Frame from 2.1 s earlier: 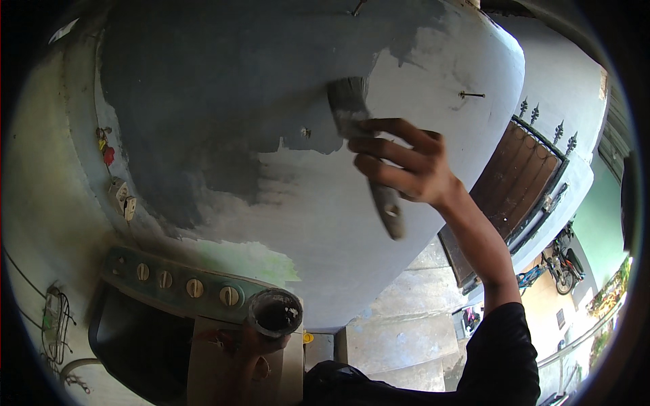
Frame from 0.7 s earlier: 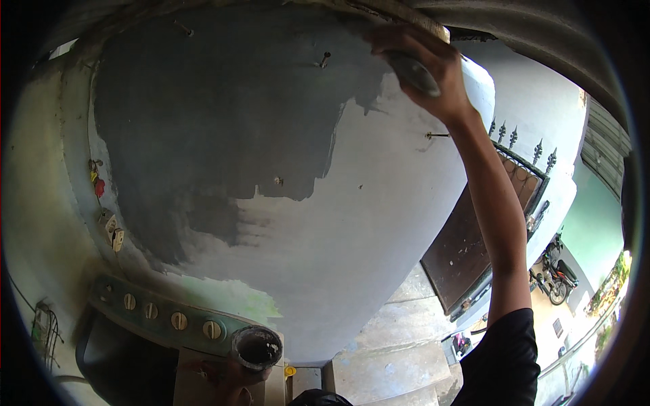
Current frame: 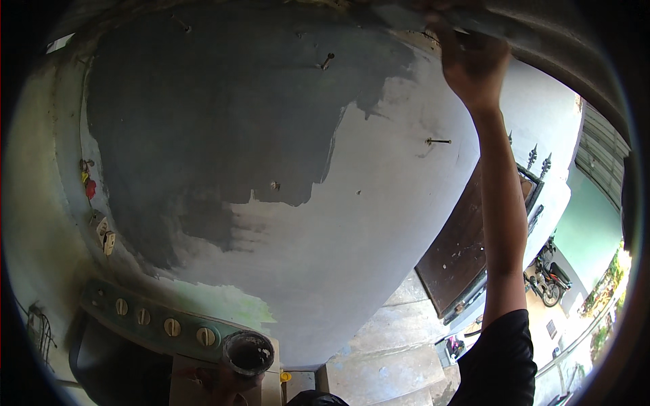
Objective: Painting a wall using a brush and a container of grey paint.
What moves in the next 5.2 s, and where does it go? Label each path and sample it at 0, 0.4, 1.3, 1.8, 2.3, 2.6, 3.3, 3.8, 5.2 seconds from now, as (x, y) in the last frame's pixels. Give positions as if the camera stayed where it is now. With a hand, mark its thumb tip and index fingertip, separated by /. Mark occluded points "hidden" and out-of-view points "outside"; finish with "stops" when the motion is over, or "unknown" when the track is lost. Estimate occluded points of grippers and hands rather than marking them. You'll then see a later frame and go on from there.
wide paint brush: (432, 20) (442, 6) outside (346, 0) (293, 66) (244, 217) (393, 26) (436, 263) (404, 338)
small round container of grey paint: (248, 355) (249, 356) (249, 357) (249, 355) (251, 355) (252, 355) (250, 353) (249, 359) (305, 350)
left hand: (262, 375)/(251, 348) (264, 375)/(253, 348) (266, 376)/(255, 350) (263, 374)/(252, 346) (265, 375)/(258, 349) (268, 374)/(255, 346) (267, 372)/(253, 343) (264, 379)/(250, 350) (320, 365)/(312, 346)
right hand: (434, 16)/(437, 9) (420, 3)/outside outside outside (280, 83)/(255, 71) (256, 226)/(244, 231) (370, 28)/(366, 21) (461, 296)/(466, 279) (421, 343)/(407, 347)

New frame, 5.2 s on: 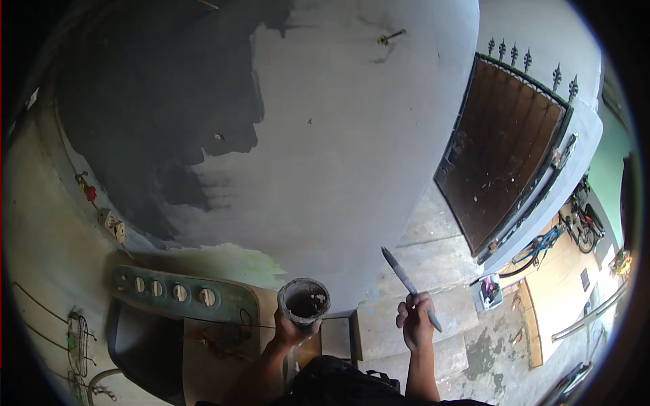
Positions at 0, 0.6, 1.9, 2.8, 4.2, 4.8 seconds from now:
wide paint brush: (412, 290) (331, 119) (259, 44) (256, 209) (261, 174) (360, 290)
small round container of grey paint: (304, 302) (328, 308) (327, 305) (326, 302) (326, 304) (315, 312)
left hand: (321, 319)/(311, 297) (334, 326)/(325, 298) (333, 326)/(320, 295) (332, 324)/(316, 290) (333, 330)/(313, 288) (325, 328)/(305, 291)
right hand: (431, 297)/(416, 301) (344, 149)/(352, 141) (250, 100)/(254, 76) (248, 227)/(258, 215) (262, 195)/(274, 200) (393, 284)/(390, 271)

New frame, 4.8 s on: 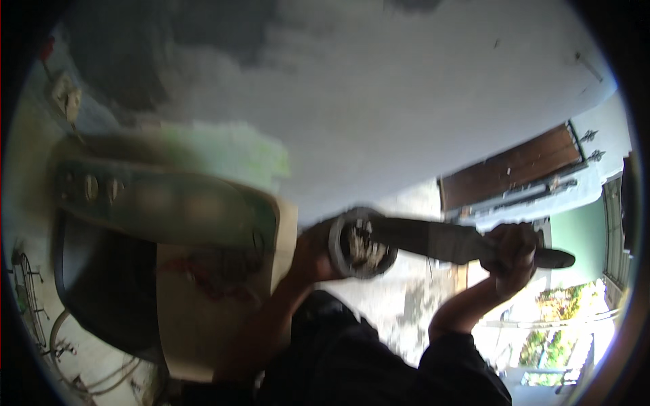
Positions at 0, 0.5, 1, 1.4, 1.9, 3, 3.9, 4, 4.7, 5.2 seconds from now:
wide paint brush: (467, 246) (407, 258) (425, 249) (424, 250) (426, 262) (491, 71) (468, 79) (444, 69) (376, 96) (364, 83)
small round container of grey paint: (361, 245) (355, 256) (352, 248) (349, 242) (365, 243) (347, 228) stops
left hand: (366, 265)/(356, 216) (353, 261)/(345, 226) (356, 267)/(343, 219) (357, 262)/(344, 217) (363, 249)/(352, 217) (358, 242)/(333, 205) (357, 247)/(337, 213) (357, 247)/(338, 213) (360, 249)/(339, 210) (365, 249)/(336, 208)
right hand: (519, 256)/(506, 239) (394, 250)/(393, 256) (468, 238)/(445, 259) (476, 239)/(455, 261) (427, 269)/(425, 273) (532, 132)/(502, 121) (493, 147)/(476, 128) (484, 134)/(467, 117) (355, 163)/(369, 150) (334, 138)/(357, 131)

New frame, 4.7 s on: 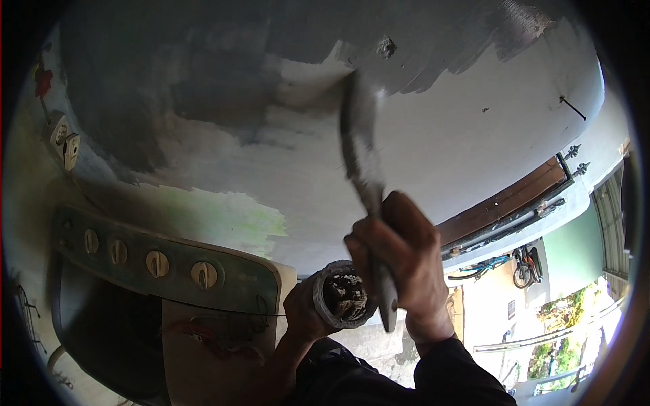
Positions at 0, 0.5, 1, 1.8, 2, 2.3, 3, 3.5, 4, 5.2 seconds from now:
wide paint brush: (367, 183) (356, 178) (424, 155) (304, 189) (300, 213) (273, 181) (424, 183) (414, 193) (413, 185) (362, 219)
right hand: (349, 248)/(362, 238) (330, 233)/(351, 227) (369, 216)/(405, 209) (306, 244)/(301, 229) (306, 269)/(295, 254) (275, 227)/(270, 214) (386, 227)/(415, 230) (379, 252)/(396, 237) (376, 242)/(392, 234) (360, 263)/(365, 254)

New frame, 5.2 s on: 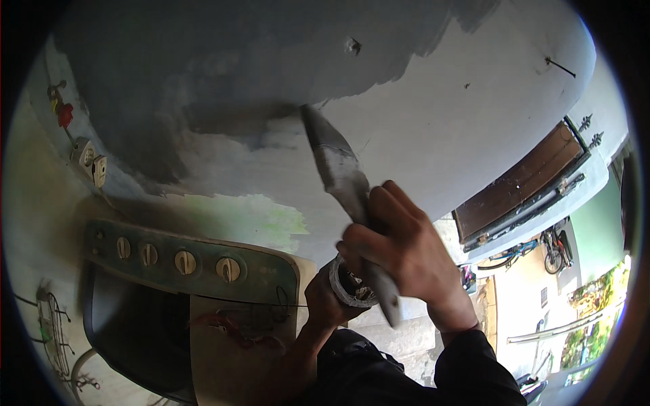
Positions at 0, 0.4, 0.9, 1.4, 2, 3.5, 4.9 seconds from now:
wide paint brush: (354, 203) (348, 182) (354, 214) (323, 186) (366, 142) (219, 217) (207, 107)
small round container of grey paint: (351, 283) (358, 281) (367, 277) (365, 271) (380, 270) (373, 264) (367, 265)
left hand: (378, 294)/(348, 260) (380, 295)/(349, 259) (379, 298)/(351, 259) (374, 298)/(346, 255) (379, 299)/(349, 253) (384, 296)/(344, 248) (385, 292)/(344, 246)
right hand: (358, 244)/(359, 234) (356, 228)/(351, 218) (357, 241)/(360, 226) (330, 218)/(334, 200) (337, 179)/(333, 183) (227, 226)/(210, 212) (228, 118)/(203, 120)

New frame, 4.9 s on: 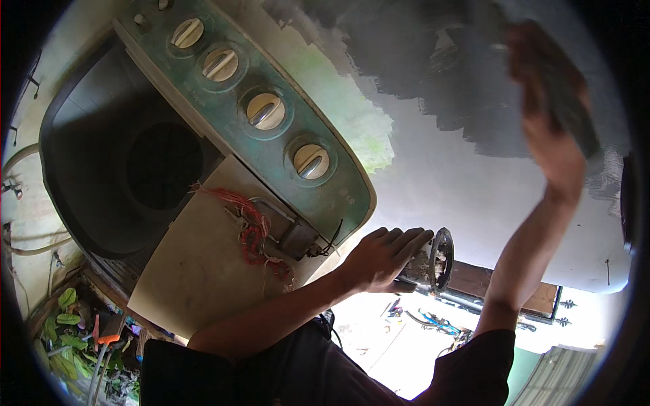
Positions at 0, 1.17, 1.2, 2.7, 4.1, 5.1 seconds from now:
wide paint brush: (536, 66) (409, 95) (397, 101) (417, 118) (560, 87) hidden
small round container of grey paint: (429, 262) (428, 266) (427, 266) (409, 267) (412, 258) (410, 255)
left hand: (415, 292)/(432, 234) (406, 286)/(423, 234) (405, 286)/(422, 235) (394, 279)/(409, 237) (399, 278)/(416, 239) (400, 277)/(411, 233)
right hand: (531, 88)/(523, 64) (429, 124)/(420, 94) (411, 127)/(402, 102) (405, 149)/(403, 130) (546, 124)/(546, 102) unknown

